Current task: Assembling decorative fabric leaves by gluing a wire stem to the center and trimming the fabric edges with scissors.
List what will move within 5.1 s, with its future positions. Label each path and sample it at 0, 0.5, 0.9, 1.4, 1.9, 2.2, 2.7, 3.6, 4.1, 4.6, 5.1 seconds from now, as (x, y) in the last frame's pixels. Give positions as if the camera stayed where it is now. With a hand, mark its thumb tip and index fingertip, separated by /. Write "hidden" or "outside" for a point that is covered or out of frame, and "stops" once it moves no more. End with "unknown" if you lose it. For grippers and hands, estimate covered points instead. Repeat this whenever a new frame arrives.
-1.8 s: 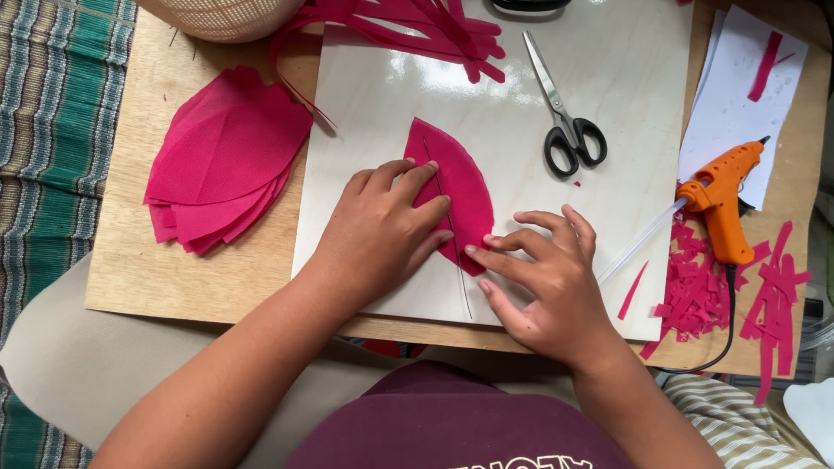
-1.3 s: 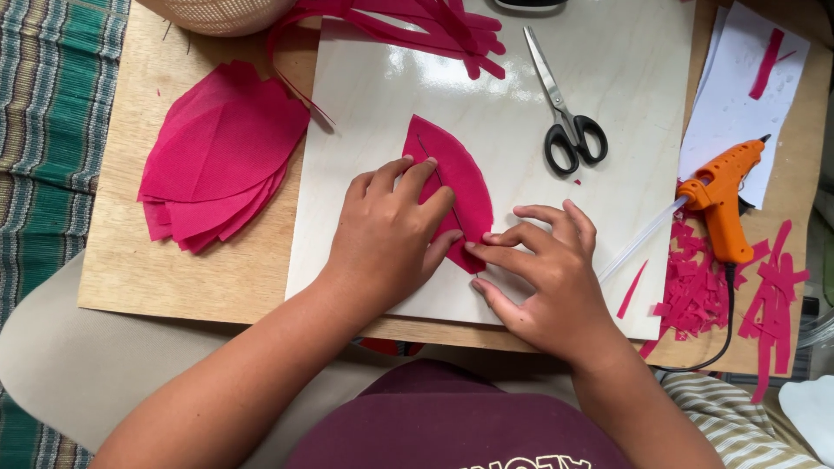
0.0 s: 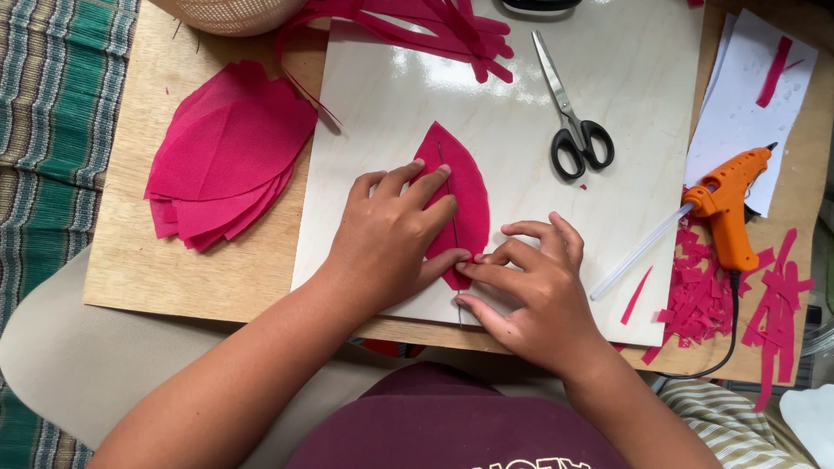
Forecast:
orange hot glue gun: (726, 198) (726, 198) (726, 198) (726, 198) (734, 196) (758, 194) (777, 160) (476, 164) (476, 173) (476, 177) (483, 177)
right hand: (461, 295)/(465, 274) (464, 296)/(468, 278) (464, 299)/(467, 282) (627, 168)/(627, 145) (704, 229)/(745, 206) (746, 224)/(776, 201) (751, 192)/(729, 183) (531, 156)/(531, 221) (518, 172)/(524, 215) (516, 185)/(522, 206) (517, 186)/(528, 206)

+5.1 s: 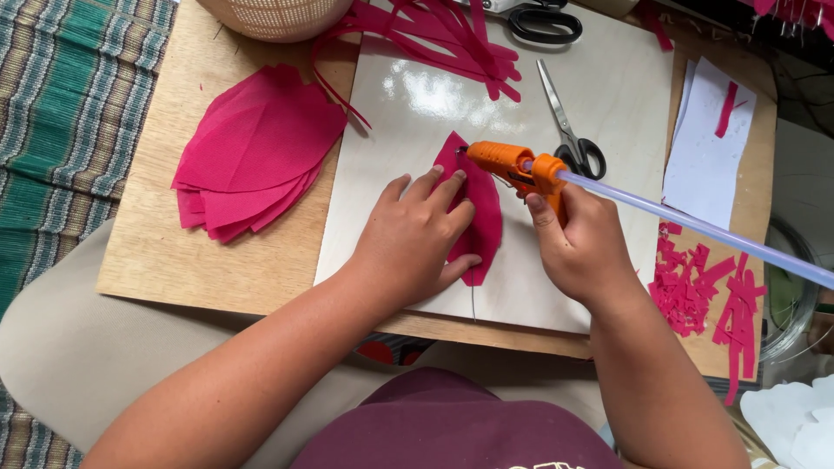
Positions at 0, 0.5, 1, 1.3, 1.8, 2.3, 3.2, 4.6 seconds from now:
orange hot glue gun: (524, 171) (526, 167) (520, 171) (525, 170) (553, 185) (705, 189) (682, 195) (682, 195)
narrow pink fabric strip: hidden hidden hidden hidden hidden hidden (478, 29) (466, 235)
right hand: (532, 189)/(538, 209) (538, 189)/(539, 211) (532, 191)/(532, 214) (540, 189)/(536, 214) (559, 217)/(559, 184) (700, 229)/(743, 201) (492, 67)/(498, 73) (486, 156)/(482, 151)

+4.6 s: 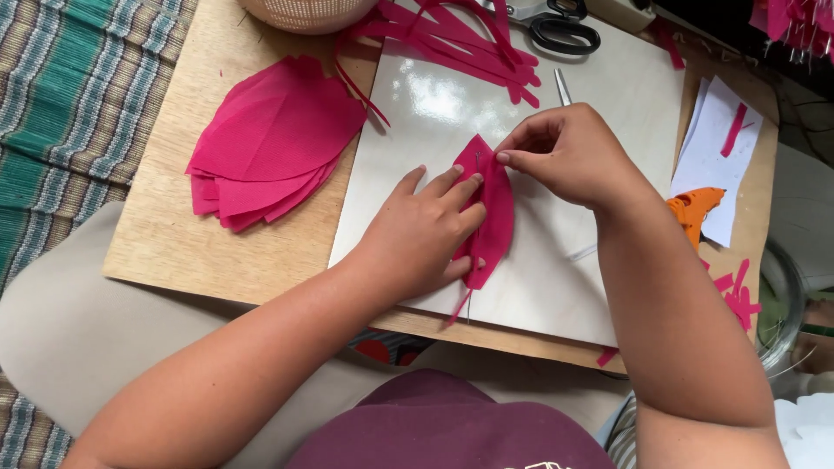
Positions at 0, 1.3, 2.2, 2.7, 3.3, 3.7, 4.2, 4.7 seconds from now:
thin wire stem: (472, 244) (470, 304) stops
right hand: (505, 160)/(501, 154) (478, 153)/(489, 153) (477, 152)/(494, 155) (479, 153)/(498, 158) (482, 155)/(502, 156) (488, 142)/(505, 145) (605, 33)/(561, 35) (617, 104)/(632, 102)

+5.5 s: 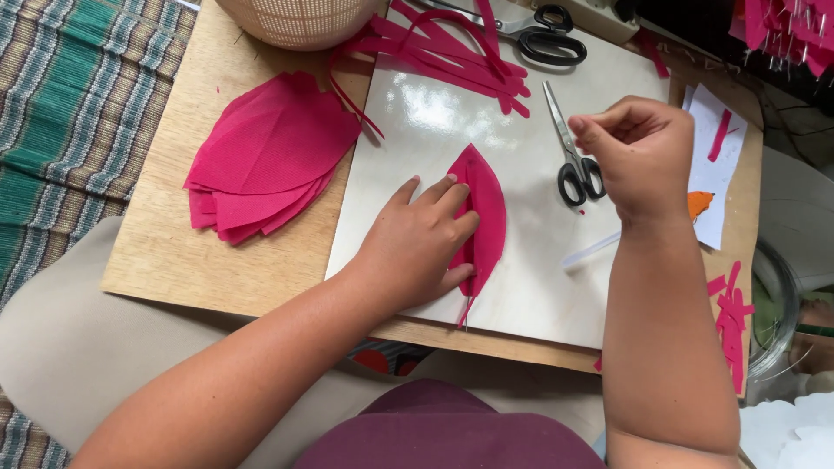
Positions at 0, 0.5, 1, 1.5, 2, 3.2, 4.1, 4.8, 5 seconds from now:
pink fabric leaf: (483, 219) (482, 218) (480, 218) (466, 220) (479, 223) (468, 238) (461, 231) stops
thin wire stem: (467, 315) (466, 314) (466, 315) (466, 314) hidden (474, 241) (469, 228) stops
narrow pink fabric strip: (470, 240) (470, 239) (472, 240) (467, 243) (479, 248) (441, 165) (486, 158) (452, 110) (452, 110)
left hand: (468, 269)/(465, 225) (464, 266)/(470, 219) (464, 269)/(470, 221) (458, 266)/(470, 219) (478, 284)/(468, 231) (432, 154)/(425, 152) (454, 154)/(446, 156) (425, 201)/(428, 211) (437, 200)/(430, 202)
right hand: (568, 118)/(583, 130) (575, 162)/(562, 111) (511, 205)/(476, 167) (492, 215)/(470, 165) (489, 265)/(490, 232) (488, 274)/(471, 244) (492, 264)/(464, 222) (481, 256)/(470, 230) (477, 259)/(471, 229)

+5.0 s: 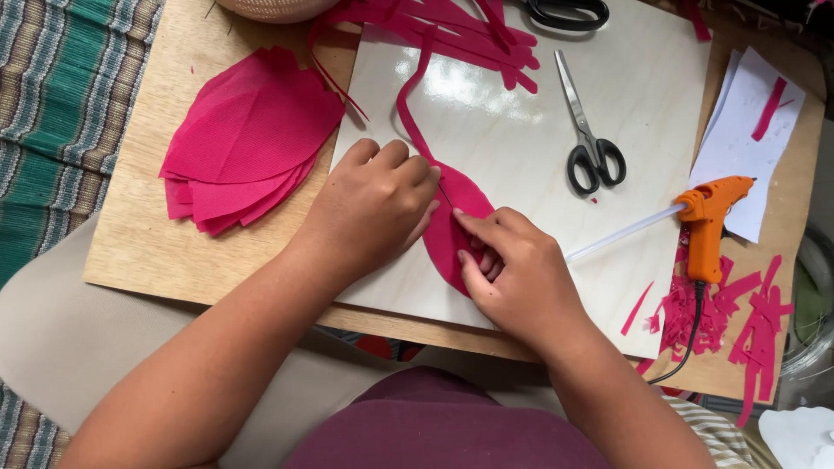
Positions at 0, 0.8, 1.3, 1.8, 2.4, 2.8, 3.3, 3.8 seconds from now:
pink fabric leaf: (452, 225) (467, 229) (463, 232) (463, 231) (463, 230) (471, 233) stops
thin wire stem: (460, 219) (471, 237) (473, 241) (472, 241) (472, 238) (475, 240) (470, 241) (472, 247)
left hand: (423, 189)/(416, 192) (456, 241)/(449, 173) (475, 271)/(449, 183) (487, 276)/(451, 165) (490, 268)/(449, 162) (470, 214)/(449, 168) (473, 240)/(451, 169) (477, 243)/(451, 169)
right hand: (467, 254)/(461, 221) (480, 256)/(475, 215) (476, 260)/(466, 216) (476, 262)/(467, 218) (479, 248)/(465, 221) (474, 255)/(495, 229) (473, 252)/(497, 241) (703, 238)/(739, 233)

